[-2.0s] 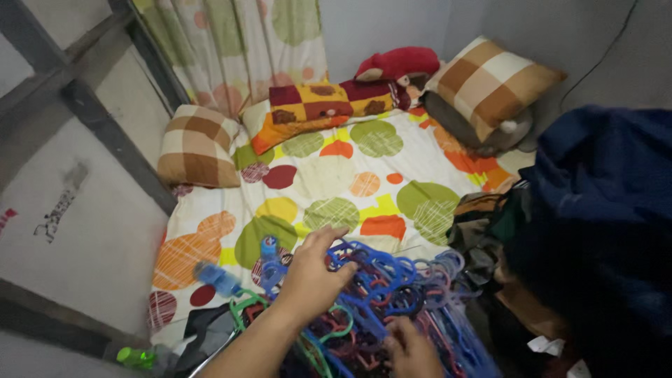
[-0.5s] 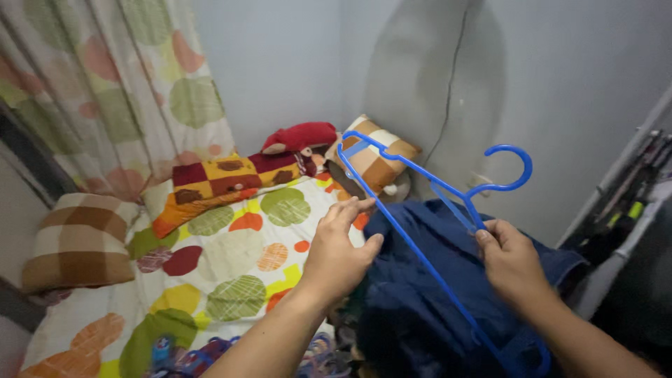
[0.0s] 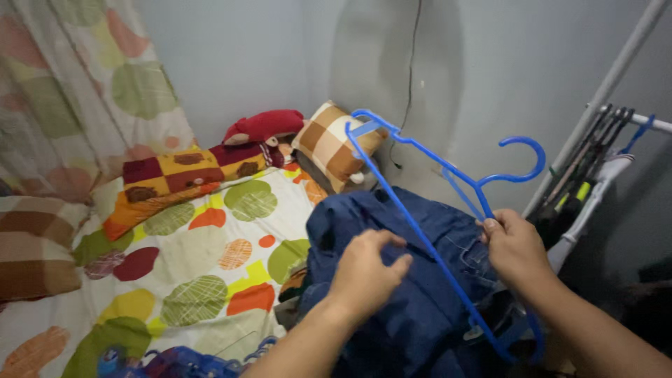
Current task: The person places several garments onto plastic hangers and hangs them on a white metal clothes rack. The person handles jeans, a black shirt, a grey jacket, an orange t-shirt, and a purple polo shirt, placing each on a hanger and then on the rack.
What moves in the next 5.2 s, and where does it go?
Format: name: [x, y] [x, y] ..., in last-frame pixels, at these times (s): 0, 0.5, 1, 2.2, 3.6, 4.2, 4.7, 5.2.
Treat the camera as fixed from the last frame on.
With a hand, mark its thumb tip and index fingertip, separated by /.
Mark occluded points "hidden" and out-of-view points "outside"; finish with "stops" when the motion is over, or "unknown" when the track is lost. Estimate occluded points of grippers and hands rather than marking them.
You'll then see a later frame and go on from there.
blue plastic hanger: [457, 220] [474, 255] [471, 205] outside outside outside outside outside
blue denim jeans: [410, 278] [410, 278] [391, 257] outside outside outside outside outside
left hand: [408, 260]/[400, 244] [465, 326]/[443, 275] [485, 287]/[428, 233] outside outside outside outside outside
right hand: [488, 220]/[480, 228] [499, 254]/[500, 260] [497, 213]/[485, 217] outside outside outside outside outside

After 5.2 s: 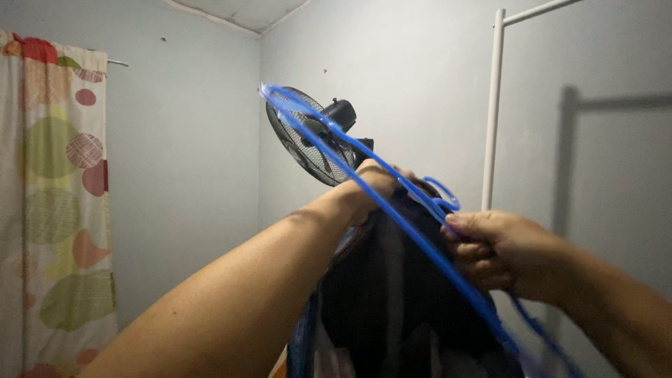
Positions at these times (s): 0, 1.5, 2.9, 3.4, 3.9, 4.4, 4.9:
blue plastic hanger: [420, 220] [441, 229] [416, 306] [442, 238] [447, 245] [453, 214] [453, 208]
blue denim jeans: [394, 299] [394, 302] [395, 317] [422, 300] [417, 298] [412, 298] [407, 293]
left hand: [412, 179]/[413, 189] [397, 187]/[411, 183] [419, 187]/[427, 179] [309, 248]/[332, 223] [317, 272]/[317, 255] [299, 296]/[313, 257] [366, 211]/[358, 220]
right hand: [454, 212]/[460, 236] [460, 221]/[468, 250] [427, 273]/[428, 283] [460, 209]/[468, 231] [460, 219]/[472, 230] [472, 198]/[485, 204] [464, 185]/[480, 201]

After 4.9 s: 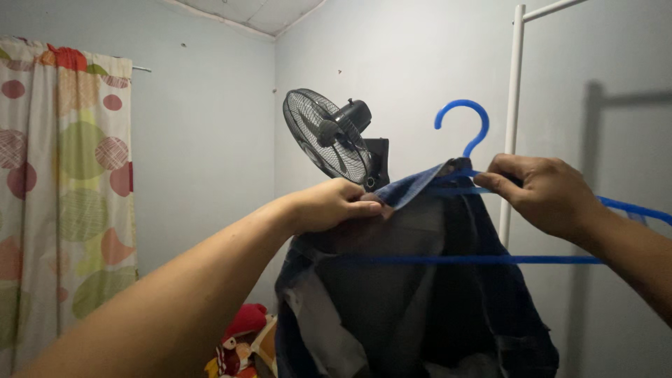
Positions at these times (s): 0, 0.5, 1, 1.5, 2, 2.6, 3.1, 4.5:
blue plastic hanger: [467, 205] [479, 210] [460, 194] [421, 165] [406, 174] [410, 181] [398, 162] [441, 78]
blue denim jeans: [420, 289] [408, 293] [404, 281] [364, 272] [386, 270] [401, 271] [383, 262] [430, 204]
left hand: [379, 207]/[371, 216] [396, 204]/[385, 191] [387, 184]/[376, 166] [351, 153]/[338, 135] [327, 161]/[319, 156] [329, 169]/[312, 162] [324, 147]/[310, 141] [362, 67]/[338, 52]
right hand: [479, 181]/[494, 197] [492, 170]/[486, 175] [513, 155]/[514, 152] [489, 290]/[474, 261] [561, 232]/[545, 244] [562, 204]/[558, 195] [560, 222]/[546, 228] [511, 79]/[512, 63]

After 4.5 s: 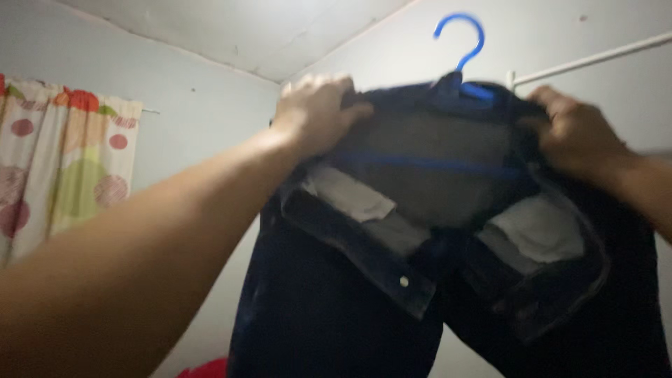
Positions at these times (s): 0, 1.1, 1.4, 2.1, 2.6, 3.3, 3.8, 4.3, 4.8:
blue plastic hanger: [452, 121] [534, 87] [554, 65] [514, 79] [523, 81] [523, 81] hidden hidden hidden
blue denim jeans: [441, 247] [507, 210] [514, 189] [484, 201] [486, 198] outside stops
left hand: [372, 109]/[349, 94] [400, 100]/[395, 131] [414, 63]/[413, 93] [371, 182]/[370, 175] [367, 236]/[358, 226] [283, 261]/[280, 225] [60, 345]/[73, 291] outside unknown
right hand: [525, 121]/[525, 106] [599, 97]/[589, 84] [619, 79]/[617, 66] [548, 101]/[564, 70] [548, 150]/[573, 115] [397, 230]/[407, 185] [237, 289]/[247, 240] outside unknown

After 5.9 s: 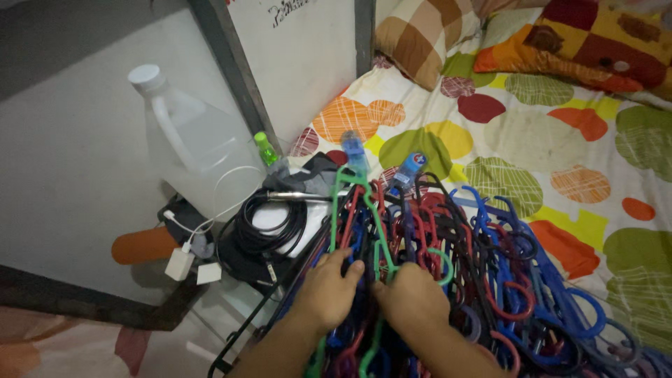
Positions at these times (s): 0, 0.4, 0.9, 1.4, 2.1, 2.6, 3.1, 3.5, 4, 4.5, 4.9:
green plastic hanger: [362, 273] [382, 270] [622, 229] hidden hidden hidden hidden hidden hidden hidden outside
left hand: [359, 263]/[345, 249] [354, 259]/[342, 245] [526, 174]/[507, 121] outside outside unknown
right hand: [377, 286]/[397, 289] [407, 282]/[408, 283] [654, 251]/[633, 258] outside unknown

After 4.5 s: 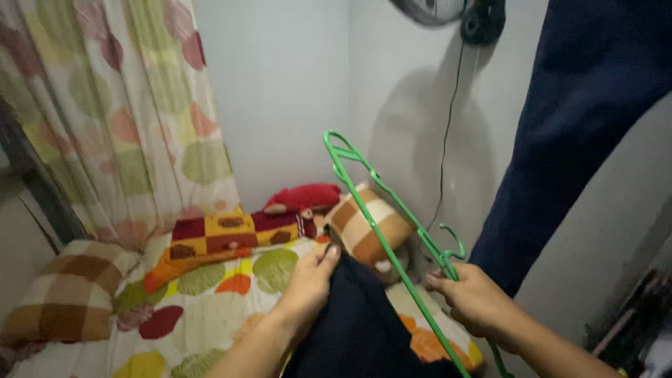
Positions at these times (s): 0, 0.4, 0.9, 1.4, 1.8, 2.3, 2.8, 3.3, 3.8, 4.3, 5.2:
green plastic hanger: [420, 268] [438, 338] [449, 357] [434, 363] outside [413, 329] [450, 188] outside [436, 12] outside outside
plain black garment: [357, 331] outside outside outside outside outside [336, 297] [355, 145] [377, 116] [492, 61] [414, 70]
left hand: [335, 248]/[349, 261] [350, 376]/[341, 318] outside outside outside [344, 300]/[369, 324] [336, 172]/[343, 181] [306, 6]/[317, 26] outside/[358, 8] outside outside
right hand: [430, 278]/[431, 289] [466, 353]/[463, 354] outside outside outside [357, 329]/[334, 346] [390, 218]/[380, 190] outside [441, 15]/[460, 17] outside [503, 24]/[487, 60]

